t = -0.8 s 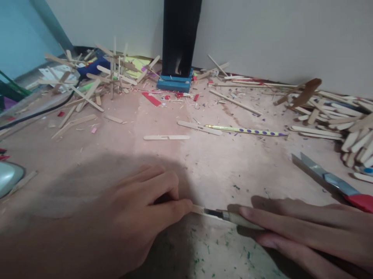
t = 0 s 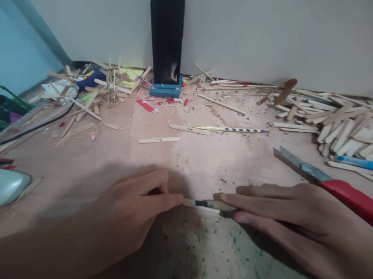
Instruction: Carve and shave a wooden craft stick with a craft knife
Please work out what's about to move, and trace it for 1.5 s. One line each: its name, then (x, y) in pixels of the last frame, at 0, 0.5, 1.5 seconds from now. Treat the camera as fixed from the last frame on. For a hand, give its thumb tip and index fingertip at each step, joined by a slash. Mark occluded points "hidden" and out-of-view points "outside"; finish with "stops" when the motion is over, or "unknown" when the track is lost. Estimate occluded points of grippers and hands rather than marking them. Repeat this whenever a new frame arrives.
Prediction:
left hand: (168, 193)/(184, 208) (165, 193)/(185, 206) (160, 193)/(184, 210)
right hand: (225, 215)/(212, 194) (232, 212)/(211, 202) (238, 209)/(218, 200)

